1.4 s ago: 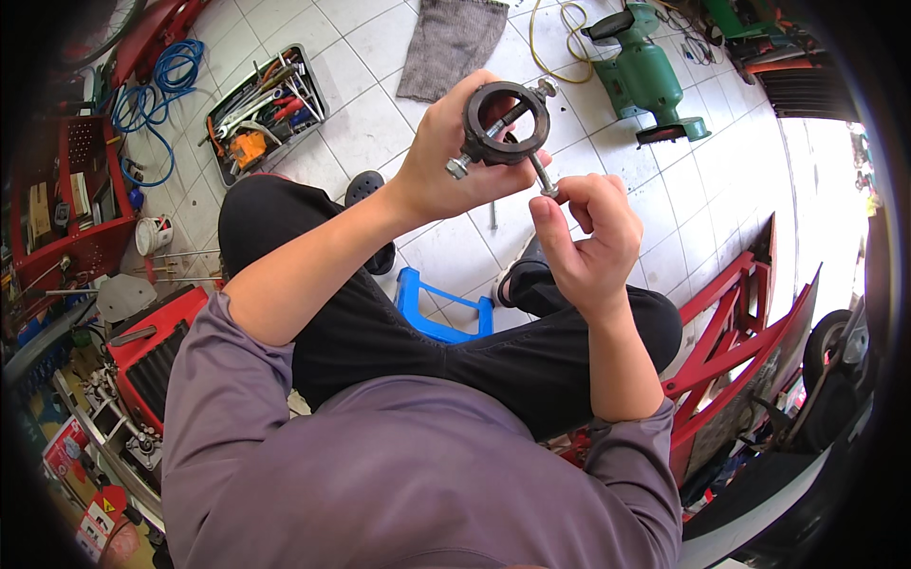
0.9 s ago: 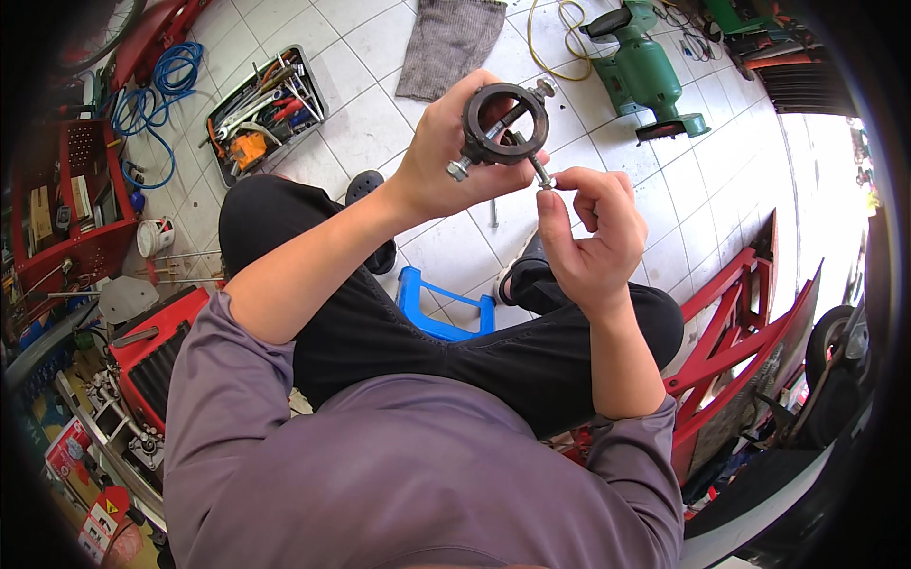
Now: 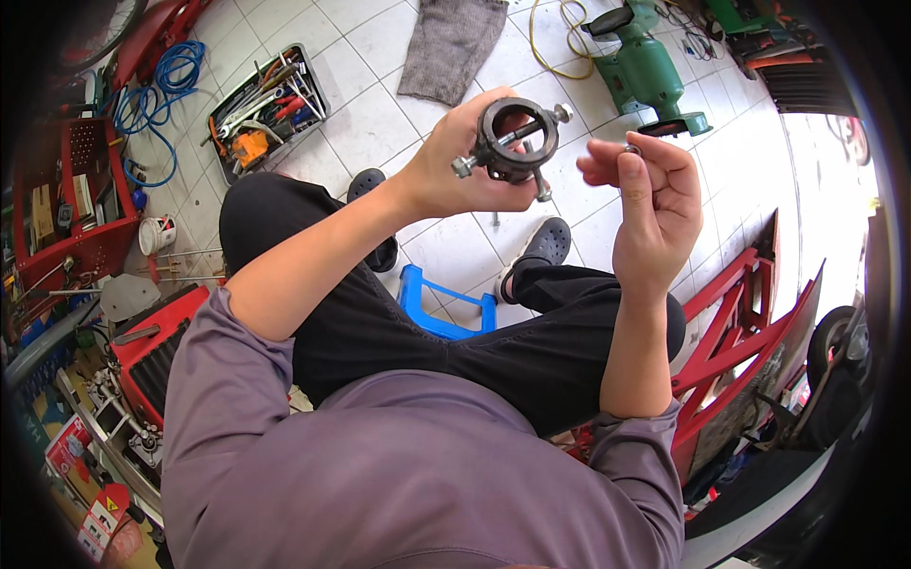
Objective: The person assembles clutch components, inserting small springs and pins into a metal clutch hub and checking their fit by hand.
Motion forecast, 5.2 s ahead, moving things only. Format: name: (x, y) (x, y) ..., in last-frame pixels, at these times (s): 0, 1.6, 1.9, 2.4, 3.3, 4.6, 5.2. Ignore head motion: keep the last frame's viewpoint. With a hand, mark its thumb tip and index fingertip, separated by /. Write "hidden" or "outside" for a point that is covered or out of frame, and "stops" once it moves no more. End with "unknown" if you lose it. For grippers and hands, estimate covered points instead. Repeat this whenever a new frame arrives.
dark metal hub with ring and toothed base: (515, 139) (535, 207) (529, 192) (517, 163) (528, 185) (517, 161) (542, 152)
small silver nut: (631, 149) (563, 218) hidden hidden (556, 197) hidden hidden
left hand: (544, 200)/(529, 141) (553, 218)/(525, 169) (542, 194)/(518, 157) (524, 163)/(496, 129) (536, 191)/(510, 150) (550, 196)/(547, 155) (541, 165)/(507, 109)
right hand: (622, 162)/(628, 140) (563, 230)/(565, 210) (581, 195)/(579, 195) (546, 194)/(546, 181) (549, 215)/(567, 191) (558, 162)/(557, 166) (558, 139)/(550, 147)

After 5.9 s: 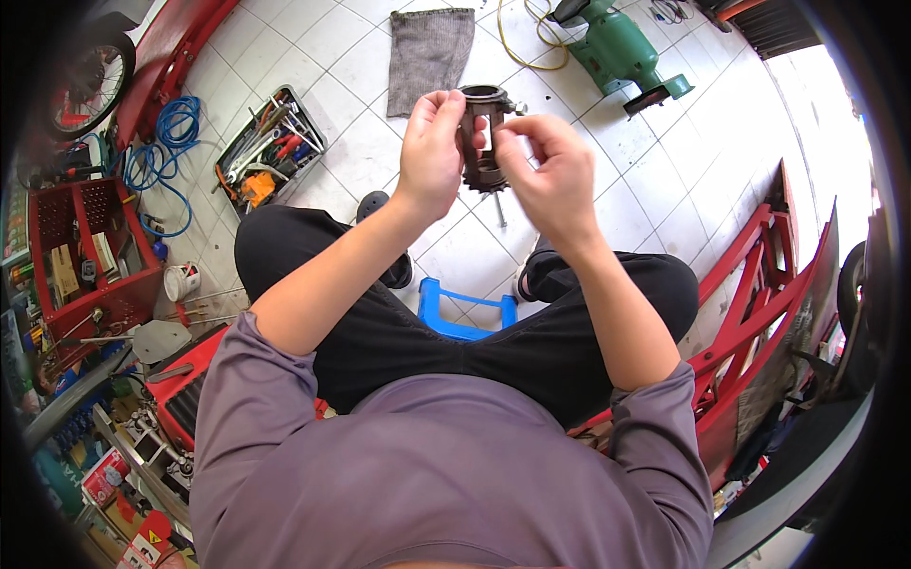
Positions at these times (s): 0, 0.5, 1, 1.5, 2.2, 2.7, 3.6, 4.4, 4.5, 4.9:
dark metal hub with ring and toothed base: (484, 138) (489, 142) (486, 145) (486, 150) (488, 150) (484, 216) (500, 239) (501, 248) (501, 249) (509, 250)
left hand: (447, 92)/(457, 101) (452, 93)/(464, 103) (458, 118)/(471, 124) (456, 115)/(473, 124) (463, 118)/(490, 118) (461, 194)/(466, 190) (473, 221)/(484, 220) (472, 228)/(486, 224) (473, 229)/(487, 223) (480, 229)/(497, 231)
right hand: (505, 136)/(511, 126) (493, 128)/(487, 148) (526, 118)/(518, 104) (499, 136)/(513, 132) (501, 137)/(492, 126) (491, 199)/(487, 183) (497, 224)/(496, 210) (502, 240)/(500, 223) (504, 237)/(502, 220) (516, 236)/(510, 224)

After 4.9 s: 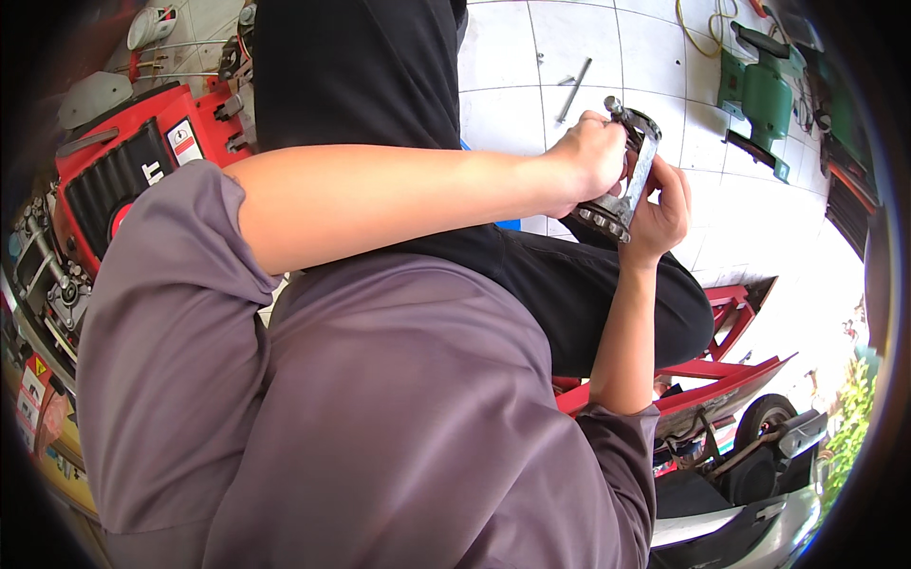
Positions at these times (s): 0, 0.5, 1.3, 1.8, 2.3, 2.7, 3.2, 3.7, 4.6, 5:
dark metal hub with ring and toothed base: (623, 174) (633, 190) (633, 185) (630, 180) (619, 178) (627, 167) (634, 165) (633, 158) (659, 170) (668, 189)
left hand: (617, 132)/(624, 145) (630, 142)/(634, 154) (621, 141)/(627, 158) (618, 134)/(619, 147) (619, 133)/(615, 131) (638, 113)/(643, 112) (650, 113)/(645, 110) (665, 97)/(647, 91) (664, 114)/(653, 109) (670, 128)/(661, 127)
right hand: (636, 166)/(646, 154) (646, 174)/(656, 167) (650, 183)/(653, 168) (650, 192)/(652, 166) (646, 167)/(663, 147) (657, 157)/(664, 129) (670, 154)/(670, 126) (669, 150)/(667, 127) (659, 171)/(701, 145) (638, 195)/(692, 172)

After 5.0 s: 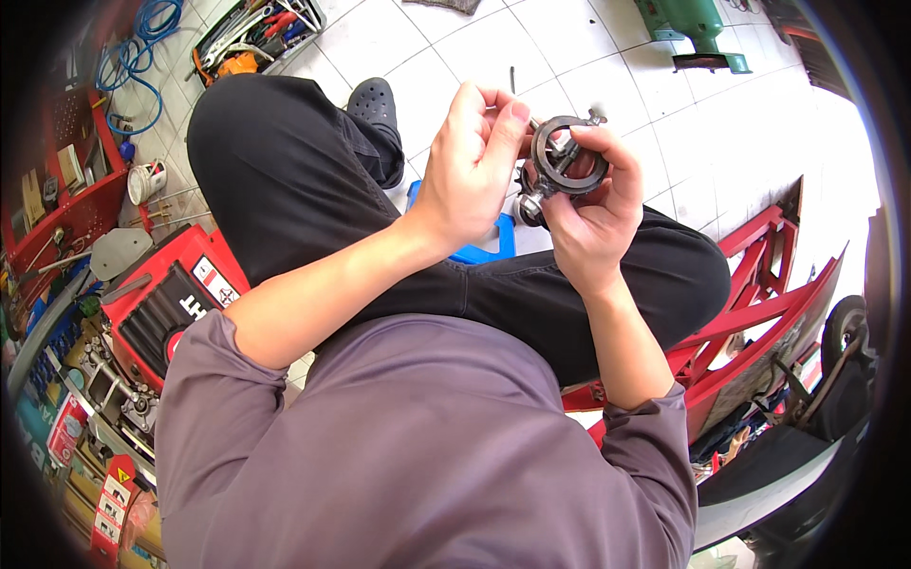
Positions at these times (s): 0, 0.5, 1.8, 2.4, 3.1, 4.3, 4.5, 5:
left hand: (519, 105)/(525, 108) (531, 112)/(539, 104) (521, 129)/(550, 98) (518, 105)/(539, 99) (527, 119)/(538, 120) (515, 128)/(536, 105) (520, 135)/(532, 112) (517, 140)/(532, 117)
right hand: (543, 182)/(572, 130) (556, 185)/(594, 131) (564, 177)/(580, 141) (566, 176)/(586, 141) (571, 177)/(586, 143) (570, 178)/(579, 139) (566, 176)/(575, 137) (563, 172)/(578, 135)

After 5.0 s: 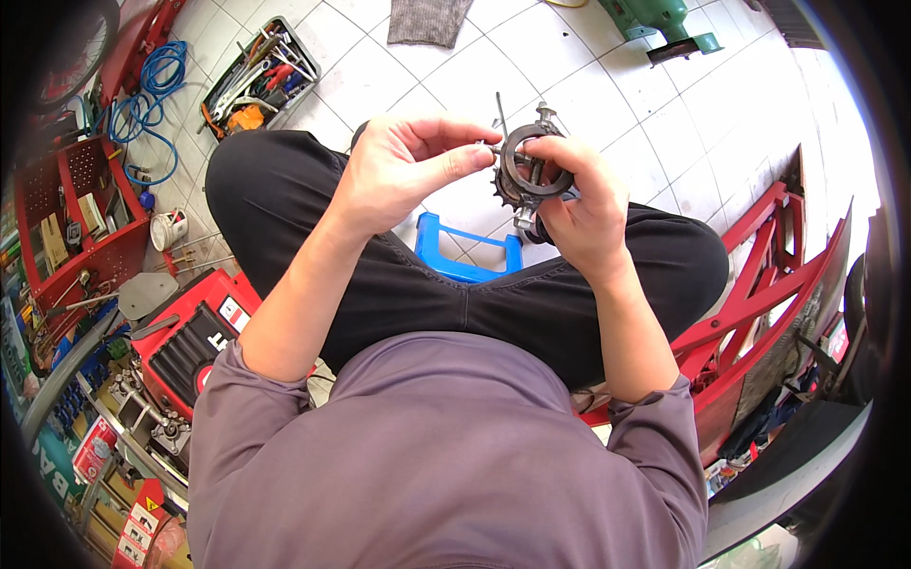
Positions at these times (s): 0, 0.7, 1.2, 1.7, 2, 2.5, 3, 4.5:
left hand: (480, 159)/(492, 136) (477, 138)/(490, 125) (479, 144)/(490, 126) (480, 153)/(492, 134) (481, 154)/(492, 131) (478, 149)/(491, 132) (479, 161)/(488, 137) (477, 166)/(489, 141)
right hand: (531, 181)/(530, 144) (533, 181)/(529, 145) (535, 179)/(534, 142) (531, 180)/(532, 142) (533, 178)/(534, 139) (538, 179)/(536, 142) (538, 183)/(527, 146) (550, 187)/(528, 147)

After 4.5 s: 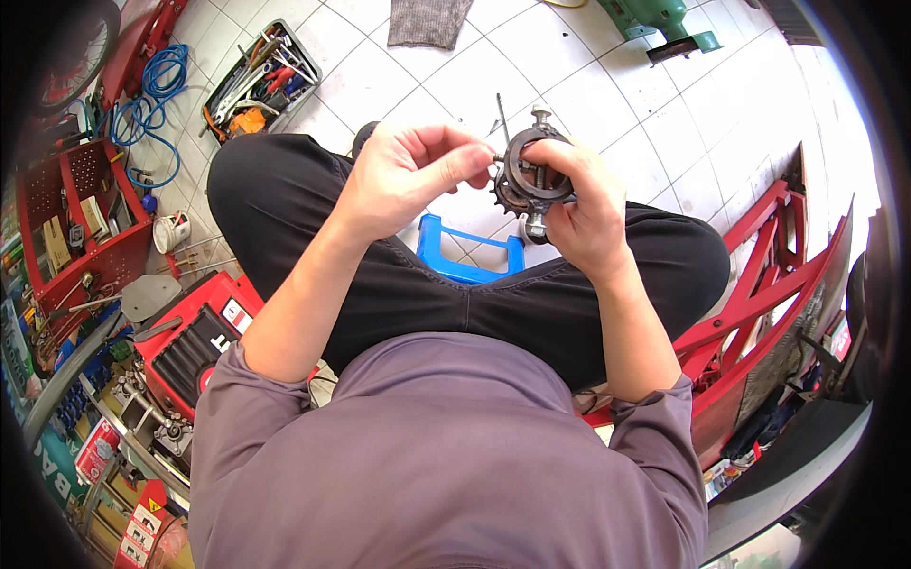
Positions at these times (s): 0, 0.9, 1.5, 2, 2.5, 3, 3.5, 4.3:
dark metal hub with ring and toothed base: (535, 169) (533, 171) (533, 173) (535, 174) (532, 175) (536, 176) (526, 166) (502, 145)
silver hex-head bolt: (497, 158) (487, 159) (488, 161) (489, 160) (492, 167) (489, 164) (500, 125) (464, 122)
left hand: (477, 167)/(489, 143) (478, 159)/(483, 145) (477, 171)/(484, 155) (469, 175)/(485, 145) (472, 182)/(479, 163) (506, 203)/(502, 128) (511, 169)/(490, 105) (489, 146)/(472, 100)
right hand: (549, 188)/(527, 148) (550, 191)/(524, 150) (547, 191)/(524, 153) (545, 193)/(524, 156) (540, 195)/(524, 158) (541, 197)/(528, 163) (522, 158)/(535, 124) (505, 173)/(512, 129)

